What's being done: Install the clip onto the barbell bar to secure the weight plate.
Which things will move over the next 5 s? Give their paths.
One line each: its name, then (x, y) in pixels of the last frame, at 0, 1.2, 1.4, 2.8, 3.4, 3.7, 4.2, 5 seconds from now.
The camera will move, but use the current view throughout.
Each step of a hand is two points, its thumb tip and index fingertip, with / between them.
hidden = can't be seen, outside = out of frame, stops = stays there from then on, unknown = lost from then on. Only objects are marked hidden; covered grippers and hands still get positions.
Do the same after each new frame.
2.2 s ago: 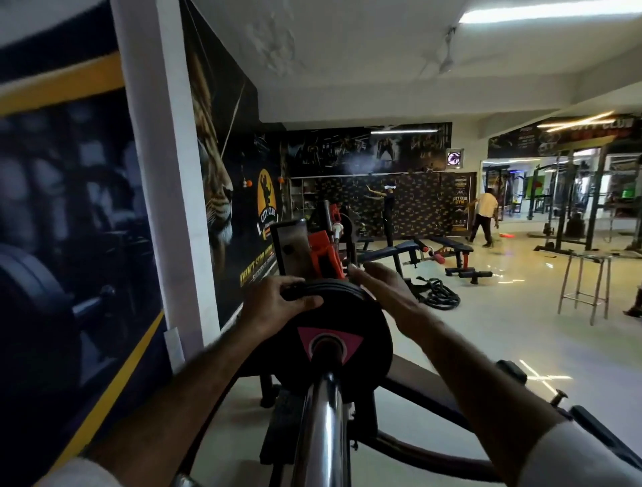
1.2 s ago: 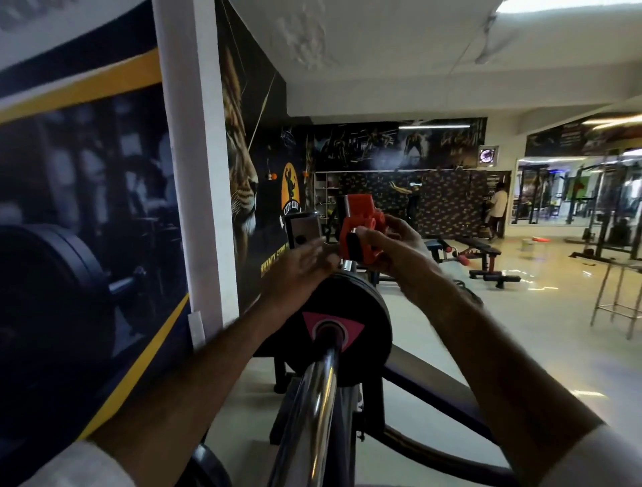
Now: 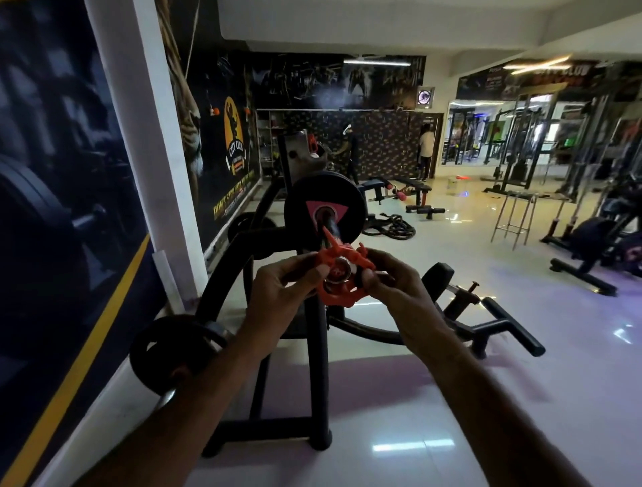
red barbell collar clip: (340, 273) (326, 211) (324, 212) (326, 210) (337, 206) (361, 212) hidden hidden
left hand: (323, 272)/(322, 256) (316, 205)/(318, 219) (315, 207)/(325, 221) (317, 204)/(331, 223) (339, 188)/(324, 194) (438, 216)/(412, 199) (603, 310)/(573, 293) outside/(633, 296)
right hand: (365, 272)/(358, 252) (337, 218)/(339, 216) (335, 219)/(339, 220) (342, 209)/(337, 218) (380, 189)/(369, 197) (475, 213)/(463, 209) outside/(636, 307) outside

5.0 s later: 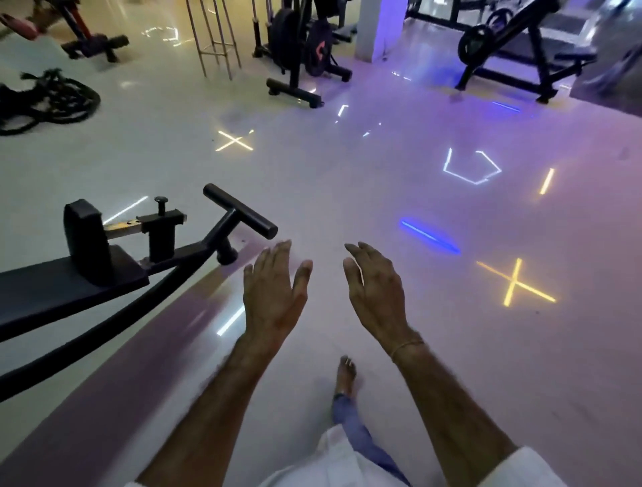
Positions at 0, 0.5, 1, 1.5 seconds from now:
left hand: (306, 261)/(286, 239) (314, 120)/(300, 117) (282, 56)/(271, 58) (218, 20)/(206, 27)
right hand: (351, 260)/(348, 246) (349, 115)/(346, 114) (313, 50)/(310, 53) (236, 11)/(231, 14)

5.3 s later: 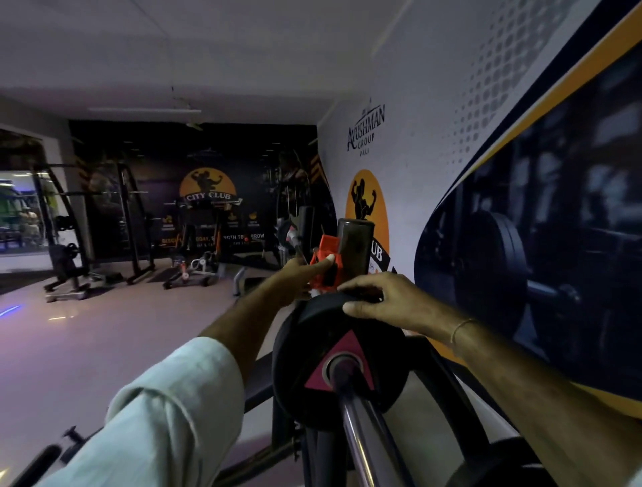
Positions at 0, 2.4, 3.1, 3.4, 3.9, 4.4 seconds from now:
red barbell collar clip: (326, 261) outside (347, 379) (345, 366) (349, 374) (347, 368)
left hand: (335, 260)/(326, 273) outside (337, 394)/(354, 419) (333, 380)/(353, 405) (331, 384)/(348, 409) (336, 386)/(349, 409)
right hand: (344, 308)/(338, 287) outside (370, 383)/(376, 395) (366, 371)/(380, 390) (328, 348)/(357, 367) (367, 346)/(365, 368)

